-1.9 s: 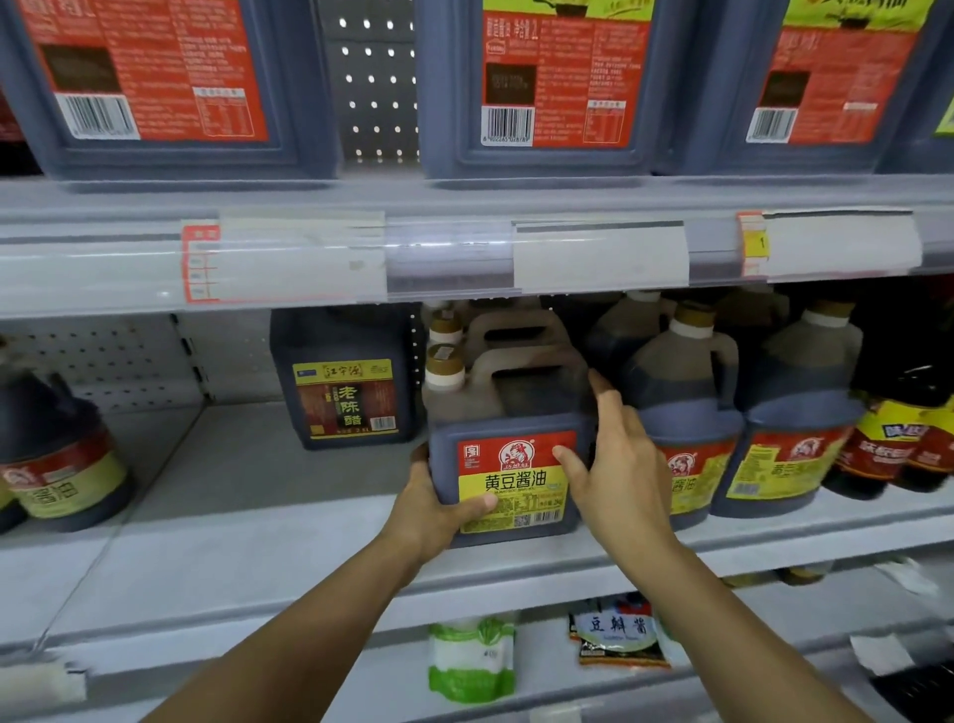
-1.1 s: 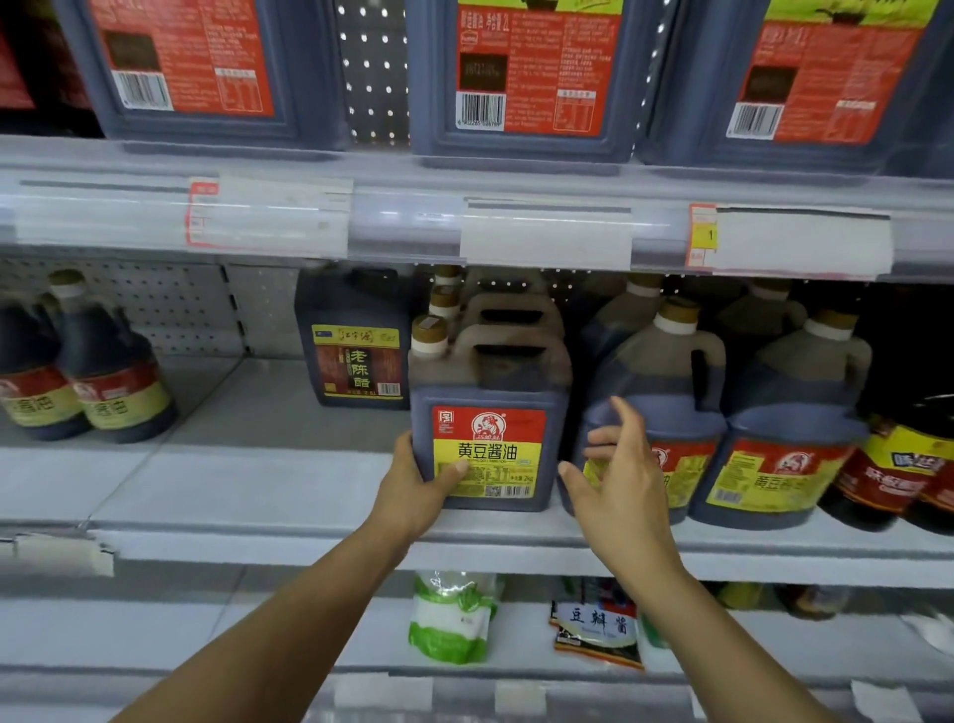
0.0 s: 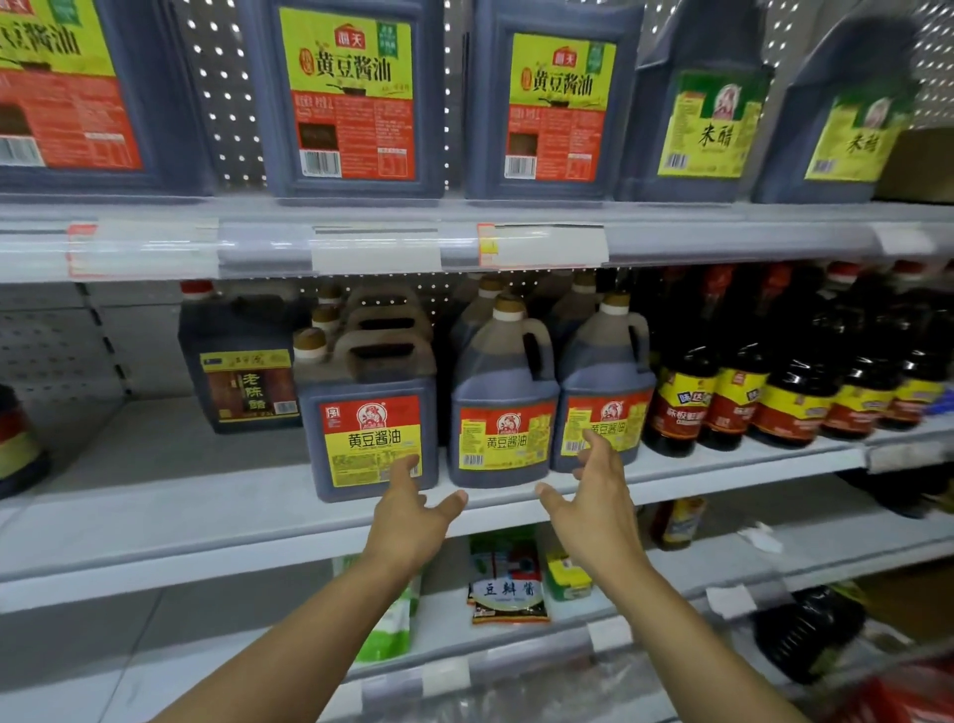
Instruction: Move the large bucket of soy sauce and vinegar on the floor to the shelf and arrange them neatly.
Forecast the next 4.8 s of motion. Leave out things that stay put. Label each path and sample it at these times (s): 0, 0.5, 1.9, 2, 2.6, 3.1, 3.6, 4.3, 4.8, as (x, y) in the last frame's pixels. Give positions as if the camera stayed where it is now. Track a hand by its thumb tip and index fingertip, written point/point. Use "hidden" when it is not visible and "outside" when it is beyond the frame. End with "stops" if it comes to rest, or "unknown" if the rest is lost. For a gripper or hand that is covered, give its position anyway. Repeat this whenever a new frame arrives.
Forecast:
rounded soy sauce jug with gold cap: (605, 388) (605, 388) (612, 382) (614, 381) (623, 379) (632, 380) (643, 380) hidden hidden
left hand: (465, 486)/(417, 450) (493, 468)/(448, 437) (596, 426)/(562, 387) (606, 402)/(575, 361) (620, 392)/(586, 336) (602, 412)/(571, 361) (525, 447)/(482, 405) outside outside
right hand: (536, 479)/(583, 420) (523, 467)/(553, 405) (624, 398)/(657, 370) (633, 373)/(653, 360) (636, 340)/(642, 343) (651, 365)/(660, 346) (543, 407)/(568, 358) outside/(55, 583) outside

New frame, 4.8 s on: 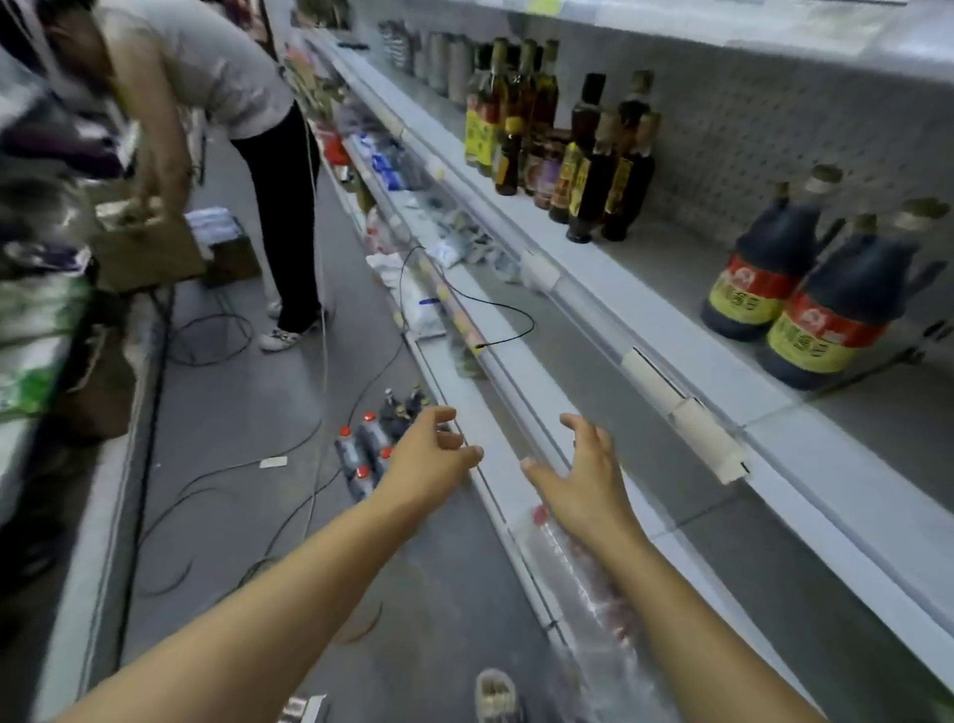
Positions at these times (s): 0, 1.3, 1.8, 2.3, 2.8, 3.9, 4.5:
red-capped aged vinegar jug: (364, 486) (364, 486) (363, 490) (372, 510) (431, 528) (434, 510) (415, 416)
left hand: (483, 442)/(459, 411) (341, 442)/(331, 436) (346, 499)/(338, 489) (358, 514)/(350, 502) (417, 527)/(406, 508) (419, 483)/(416, 488) (389, 383)/(389, 382)
right hand: (526, 454)/(558, 409) (374, 449)/(390, 435) (362, 501)/(373, 492) (379, 512)/(385, 508) (443, 517)/(443, 512) (451, 470)/(452, 470) (438, 366)/(438, 367)

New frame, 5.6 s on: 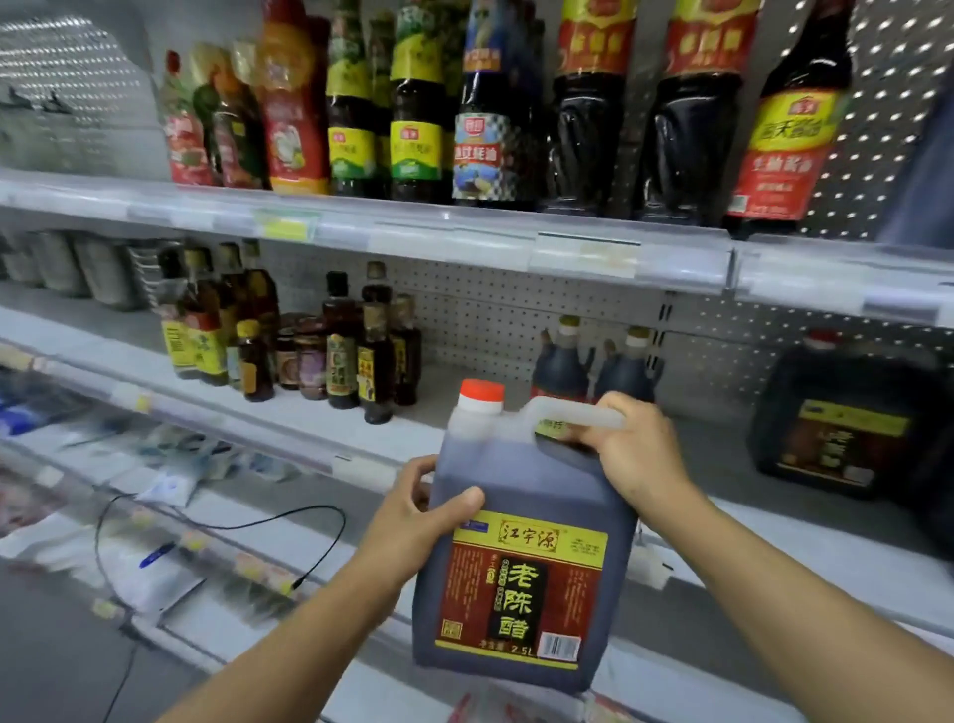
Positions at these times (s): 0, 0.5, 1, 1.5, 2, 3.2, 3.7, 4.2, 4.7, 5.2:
red-capped aged vinegar jug: (525, 544) (840, 510) (911, 491) (900, 480) (887, 475) (890, 447) (889, 448) (899, 444) (915, 449) hidden
left hand: (481, 499)/(460, 460) (793, 467)/(727, 427) (838, 475)/(801, 446) (849, 483)/(807, 449) (837, 517)/(801, 482) (841, 496)/(797, 433) (843, 494)/(798, 434) (829, 494)/(790, 442) (732, 482)/(701, 468) (427, 575)/(411, 568)
right hand: (562, 425)/(591, 438) (868, 422)/(900, 436) (933, 409)/(944, 419) (929, 417)/(938, 407) (882, 521)/outside (888, 526)/outside (877, 528)/(934, 507) (884, 535)/(943, 504) (770, 513)/(796, 473) (492, 570)/(494, 527)

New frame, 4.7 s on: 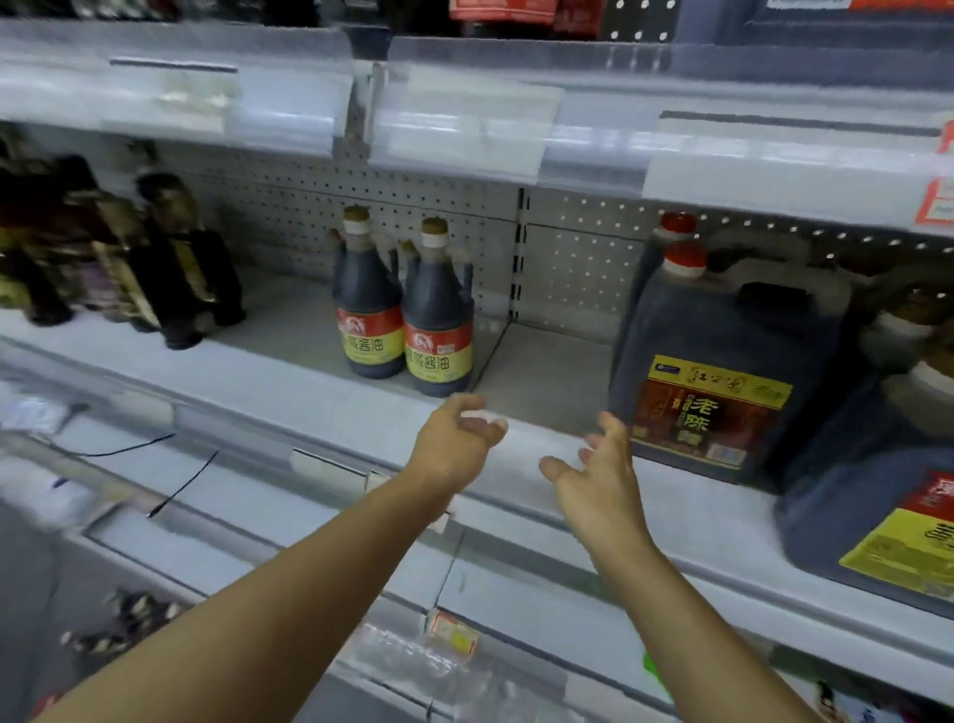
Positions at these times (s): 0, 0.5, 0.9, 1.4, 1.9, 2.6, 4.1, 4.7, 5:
left hand: (504, 419)/(488, 399) (105, 543)/(100, 534) outside outside outside outside outside outside outside
right hand: (544, 454)/(596, 402) (181, 535)/(207, 482) outside outside outside outside/(231, 715) (131, 669)/(138, 669) outside outside/(18, 460)

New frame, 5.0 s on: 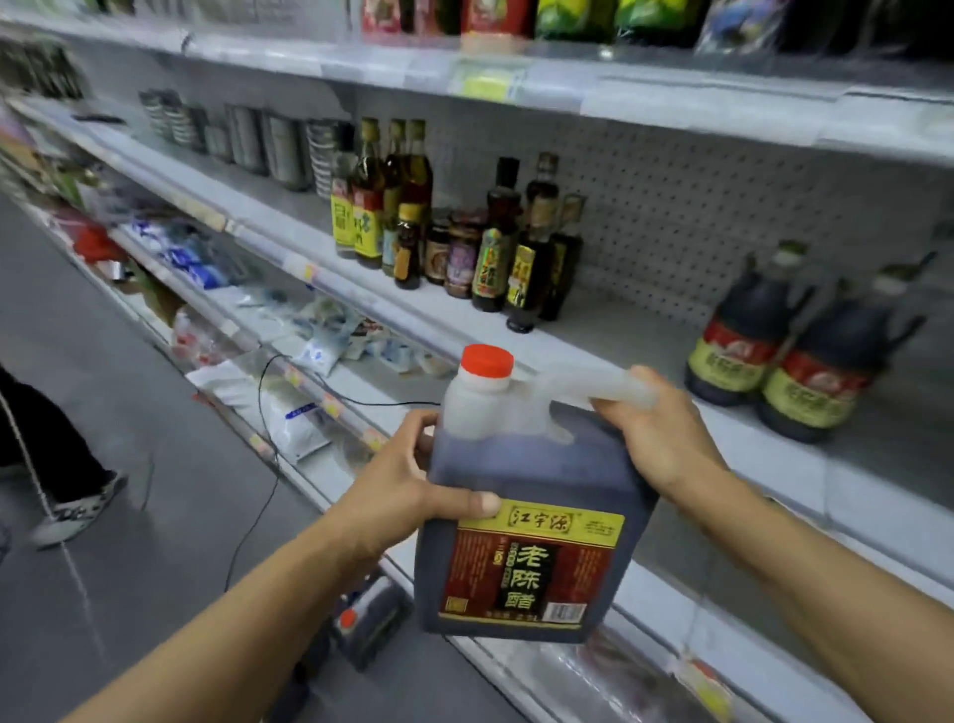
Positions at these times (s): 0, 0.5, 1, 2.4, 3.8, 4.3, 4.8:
red-capped aged vinegar jug: (529, 504) outside outside outside outside outside outside
left hand: (495, 516)/(471, 420) (926, 525)/(847, 419) outside (921, 463)/(879, 415) (915, 451)/(872, 389) (918, 451)/(870, 382) (916, 469)/(873, 396)
right hand: (585, 381)/(605, 400) outside outside outside outside outside outside

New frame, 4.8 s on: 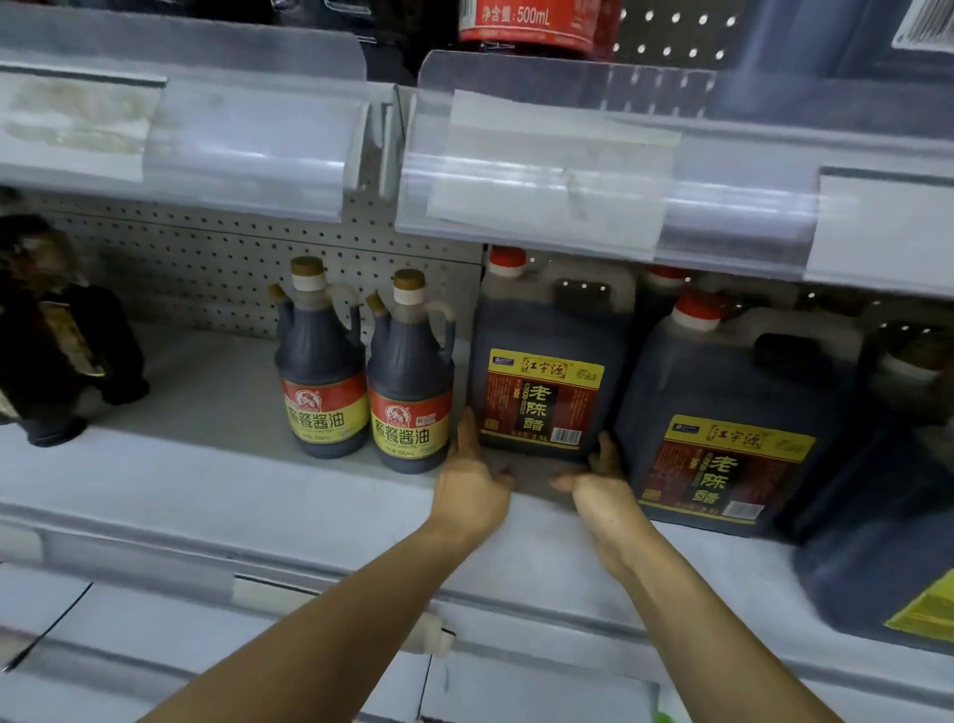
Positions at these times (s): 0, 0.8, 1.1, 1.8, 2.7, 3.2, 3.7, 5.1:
red-capped aged vinegar jug: (547, 362) (463, 411) hidden hidden hidden hidden hidden hidden
left hand: (505, 473)/(463, 403) (149, 622)/(129, 568) outside outside outside outside outside outside
right hand: (544, 480)/(597, 427) (241, 588)/(266, 523) outside outside outside outside outside outside

